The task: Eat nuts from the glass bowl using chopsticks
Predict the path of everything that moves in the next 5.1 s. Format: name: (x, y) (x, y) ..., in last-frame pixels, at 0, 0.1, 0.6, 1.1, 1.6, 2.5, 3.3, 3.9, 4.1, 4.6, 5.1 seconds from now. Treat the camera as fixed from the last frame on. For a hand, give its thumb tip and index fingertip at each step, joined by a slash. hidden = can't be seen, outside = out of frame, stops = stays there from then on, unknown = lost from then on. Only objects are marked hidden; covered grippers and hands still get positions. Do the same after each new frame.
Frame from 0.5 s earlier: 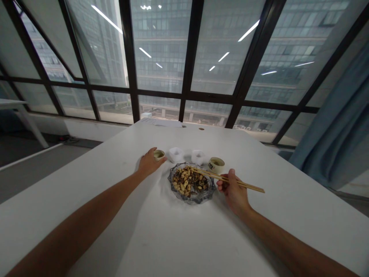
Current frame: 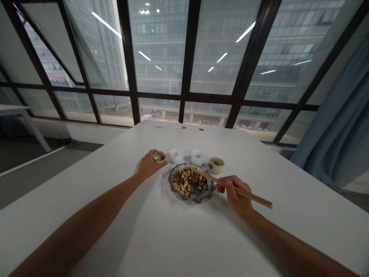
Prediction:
pair of wooden chopsticks: (232, 188) (231, 194) (231, 185) (233, 180) (239, 170) (245, 167) (227, 180) (226, 178) (221, 186) (221, 177) (225, 173)
left hand: (166, 162)/(157, 151) (166, 164)/(158, 151) (164, 164)/(162, 150) (164, 158)/(154, 150) (200, 160)/(195, 146) (197, 160)/(196, 147) (165, 159)/(159, 148) (164, 159)/(155, 149) stops
right hand: (224, 178)/(219, 183) (219, 186)/(216, 189) (226, 176)/(219, 182) (233, 168)/(224, 175) (240, 161)/(232, 166) (239, 154)/(230, 169) (214, 168)/(216, 182) (220, 166)/(215, 178) (208, 179)/(209, 191) (217, 168)/(213, 177) (224, 162)/(218, 171)

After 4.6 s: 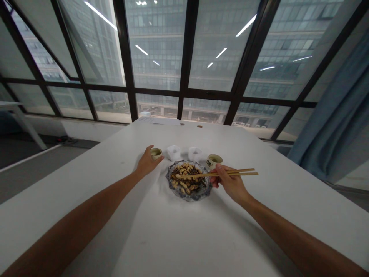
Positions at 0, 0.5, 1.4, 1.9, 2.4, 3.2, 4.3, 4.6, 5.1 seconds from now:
pair of wooden chopsticks: (219, 174) (223, 170) (227, 174) (229, 170) (229, 166) (251, 156) (263, 156) (254, 161) (231, 168)
left hand: (162, 157)/(153, 146) (162, 157)/(154, 147) (162, 160)/(158, 147) (161, 157)/(153, 149) (177, 155)/(172, 141) (186, 151)/(181, 139) (213, 167)/(215, 150) (210, 163)/(212, 150) (166, 147)/(165, 144)
right hand: (216, 164)/(211, 174) (223, 158)/(217, 168) (221, 165)/(215, 172) (227, 158)/(218, 166) (231, 156)/(221, 164) (255, 145)/(241, 153) (260, 144)/(249, 155) (260, 142)/(242, 161) (222, 159)/(218, 169)

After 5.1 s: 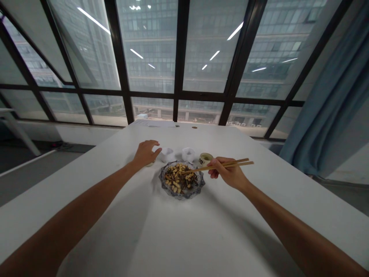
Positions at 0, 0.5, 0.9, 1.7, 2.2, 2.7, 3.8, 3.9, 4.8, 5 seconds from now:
pair of wooden chopsticks: (219, 166) (223, 172) (216, 175) (218, 171) (218, 167) (218, 186) (220, 174) (221, 168) (226, 163) (231, 163)
left hand: (160, 149)/(160, 146) (155, 156)/(151, 149) (156, 156)/(151, 150) (155, 156)/(151, 149) (157, 158)/(148, 149) (157, 159)/(148, 150) (157, 157)/(147, 148) (161, 156)/(152, 144) (173, 158)/(167, 143) (188, 155)/(183, 141)
right hand: (211, 158)/(208, 167) (209, 167)/(211, 177) (204, 172)/(204, 178) (207, 163)/(207, 175) (219, 156)/(214, 165) (205, 179)/(202, 184) (213, 164)/(208, 172) (219, 157)/(212, 166) (227, 153)/(219, 160) (231, 152)/(223, 159)

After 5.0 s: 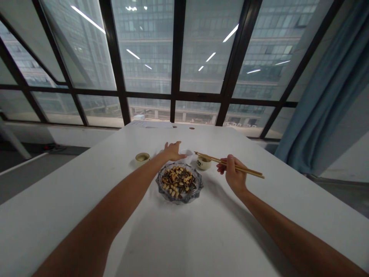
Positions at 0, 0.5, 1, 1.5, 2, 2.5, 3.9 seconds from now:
pair of wooden chopsticks: (229, 165) (221, 178) (227, 163) (211, 174) (212, 177) (212, 175) (217, 175)
left hand: (186, 156)/(180, 142) (189, 162)/(196, 145) (189, 161)/(191, 147) (164, 153)/(163, 148) (148, 156)/(142, 149) (151, 157)/(144, 150) (152, 162)/(143, 153)
right hand: (230, 154)/(221, 160) (208, 172)/(206, 172) (222, 153)/(214, 162) (200, 166)/(201, 177) (201, 170)/(199, 178) (201, 166)/(200, 177) (217, 165)/(214, 172)

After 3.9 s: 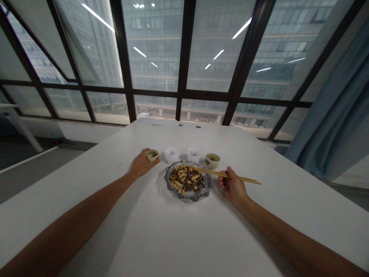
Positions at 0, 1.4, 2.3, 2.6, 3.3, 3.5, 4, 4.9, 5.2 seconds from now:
pair of wooden chopsticks: (226, 175) (228, 178) (200, 165) (193, 152) (219, 174) (225, 169) (228, 170) (229, 189) (229, 174)
left hand: (159, 159)/(150, 150) (159, 162)/(152, 149) (162, 167)/(159, 152) (162, 167)/(160, 152) (162, 166)/(158, 151) (162, 165)/(158, 151) (162, 164)/(156, 151) (158, 159)/(151, 150) (155, 158)/(151, 149)
right hand: (226, 165)/(223, 172) (228, 166)/(221, 175) (189, 158)/(190, 168) (183, 143)/(184, 154) (206, 165)/(210, 180) (211, 158)/(212, 173) (233, 159)/(225, 169) (217, 177)/(213, 184) (235, 162)/(223, 170)

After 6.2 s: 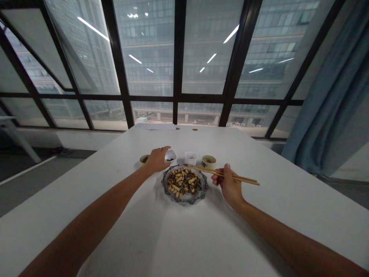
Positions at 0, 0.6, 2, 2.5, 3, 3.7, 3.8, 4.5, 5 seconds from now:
pair of wooden chopsticks: (224, 174) (230, 168) (224, 169) (218, 175) (220, 177) (221, 177) (225, 174) (219, 181) (217, 174)
left hand: (169, 162)/(170, 148) (191, 162)/(193, 147) (157, 159)/(152, 150) (155, 160)/(148, 152) stops
right hand: (227, 163)/(217, 171) (233, 158)/(223, 164) (217, 159)/(211, 168) (209, 168)/(208, 178) (208, 169)/(209, 182) (206, 169)/(210, 180) (208, 166)/(210, 175) (201, 175)/(203, 181) (214, 165)/(213, 172)

